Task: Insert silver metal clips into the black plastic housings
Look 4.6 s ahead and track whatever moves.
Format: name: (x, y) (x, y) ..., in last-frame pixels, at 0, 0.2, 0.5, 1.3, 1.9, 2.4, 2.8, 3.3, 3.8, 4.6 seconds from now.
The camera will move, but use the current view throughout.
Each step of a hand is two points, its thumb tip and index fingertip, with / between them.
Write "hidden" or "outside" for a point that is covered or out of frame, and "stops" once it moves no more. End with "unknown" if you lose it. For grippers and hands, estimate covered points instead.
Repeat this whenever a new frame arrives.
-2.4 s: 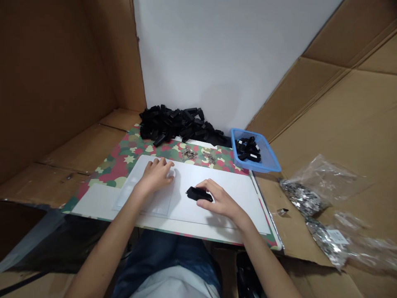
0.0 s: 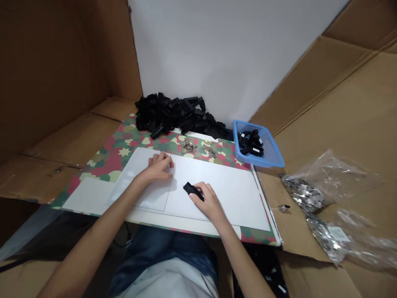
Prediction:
black plastic housing: (194, 191) (193, 191) (193, 192) (204, 184) (210, 189) (211, 187) (208, 189) (218, 210) (221, 219) (225, 205)
small clear plastic piece: hidden hidden hidden (180, 175) (162, 179) (174, 163) stops
left hand: (167, 175)/(170, 169) (169, 174)/(170, 169) (168, 173)/(171, 169) (178, 174)/(175, 175) (163, 172)/(163, 174) (176, 164)/(173, 165) (177, 163)/(174, 162) (206, 212)/(208, 206) (203, 219)/(204, 207) (209, 209)/(213, 194)
right hand: (192, 194)/(192, 192) (192, 194)/(192, 192) (192, 194)/(192, 191) (209, 181)/(195, 183) (211, 187)/(207, 185) (210, 187)/(209, 187) (206, 189)/(206, 188) (218, 212)/(216, 199) (232, 228)/(231, 215) (239, 213)/(244, 201)

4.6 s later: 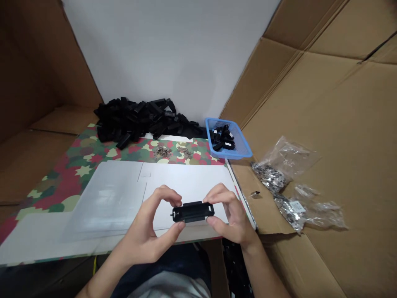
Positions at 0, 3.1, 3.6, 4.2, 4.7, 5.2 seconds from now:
black plastic housing: (193, 212) (186, 201) (185, 204) (194, 200) (189, 194) (185, 188)
right hand: (209, 215)/(209, 204) (182, 207)/(185, 200) (181, 209)/(185, 202) (190, 208)/(188, 194) (190, 200)/(190, 188) (197, 192)/(194, 180)

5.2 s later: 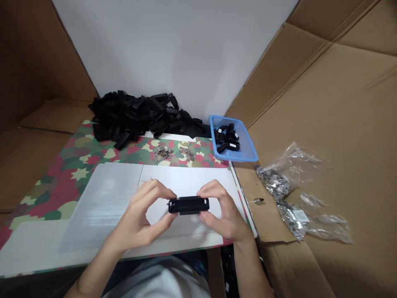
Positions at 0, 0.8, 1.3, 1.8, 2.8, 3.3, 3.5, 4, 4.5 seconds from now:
black plastic housing: (189, 205) (179, 203) (179, 213) (179, 231) (188, 201) (183, 211) (181, 211) (204, 191) (236, 140)
left hand: (170, 206)/(176, 201) (163, 198)/(162, 205) unknown
right hand: (202, 209)/(200, 200) (210, 190)/(198, 188) (187, 152)/(179, 151) unknown

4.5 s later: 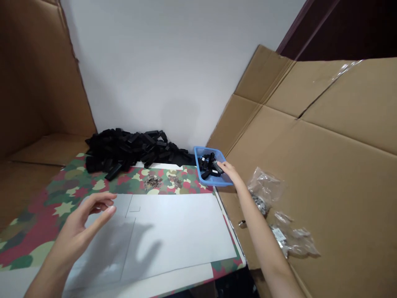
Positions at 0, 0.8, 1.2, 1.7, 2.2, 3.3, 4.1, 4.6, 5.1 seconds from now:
black plastic housing: hidden hidden (140, 164) (159, 227) (155, 222) (155, 222) (156, 225) (153, 209) (152, 213)
silver metal clip: hidden hidden hidden hidden (179, 183) (163, 202) (176, 209) (192, 206) (188, 208)
left hand: (115, 204)/(114, 198) (140, 148)/(138, 146) (147, 165)/(145, 164) (147, 236)/(152, 235) (144, 234)/(148, 225) (159, 203)/(160, 207) (156, 235)/(158, 217) (148, 213)/(152, 216) (150, 221)/(147, 226)
right hand: (218, 161)/(220, 161) (156, 214)/(156, 212) (180, 192)/(181, 197) (177, 183)/(180, 181) (180, 182)/(182, 184) (165, 205)/(168, 211) (178, 206)/(179, 217) (193, 205)/(192, 214) (190, 206)/(190, 216)

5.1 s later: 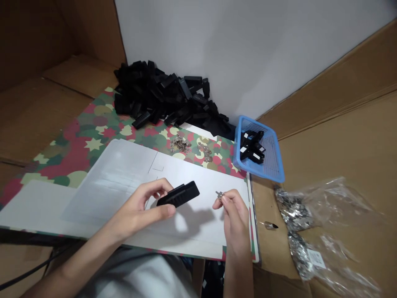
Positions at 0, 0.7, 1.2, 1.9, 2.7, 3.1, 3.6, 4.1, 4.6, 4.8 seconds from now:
black plastic housing: (179, 196) (177, 216) (174, 214) (175, 218) (178, 233) (177, 235) (172, 230) (169, 230) stops
silver metal clip: (220, 195) (217, 197) (199, 208) (195, 213) hidden hidden hidden hidden hidden hidden
left hand: (175, 205)/(169, 205) (173, 220)/(169, 211) (182, 200)/(183, 210) (182, 204)/(181, 210) (186, 235)/(181, 234) (187, 236)/(182, 233) (187, 231)/(181, 237) (181, 230)/(180, 237) (180, 229)/(179, 236) (176, 230)/(177, 237)
right hand: (223, 195)/(220, 206) (221, 197)/(218, 207) (205, 208)/(205, 222) (199, 210)/(201, 223) (189, 234)/(189, 232) (185, 238)/(188, 234) (189, 232)/(190, 228) (180, 242)/(187, 234) stops

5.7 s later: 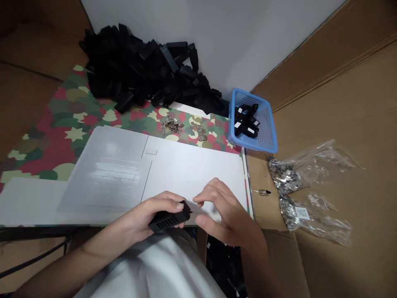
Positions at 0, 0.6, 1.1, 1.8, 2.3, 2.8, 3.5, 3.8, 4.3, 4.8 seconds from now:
black plastic housing: (169, 218) (168, 250) (172, 247) (192, 203) (205, 183) (215, 194) (205, 199) (201, 203) (206, 211) (191, 209)
left hand: (182, 208)/(182, 211) (178, 252)/(187, 252) (178, 240)/(184, 241) (151, 160)/(153, 156) (159, 133)/(160, 131) (163, 134)/(164, 134) (181, 187)/(185, 190) (182, 189)/(181, 185) (188, 199)/(184, 201) (181, 215)/(188, 206)
right hand: (198, 211)/(194, 207) (190, 246)/(193, 256) (192, 243)/(198, 252) (194, 208)/(192, 196) (211, 183)/(194, 184) (223, 200)/(211, 193) (206, 201)/(204, 189) (202, 204)/(200, 192) (204, 212)/(210, 200) (186, 208)/(185, 203)

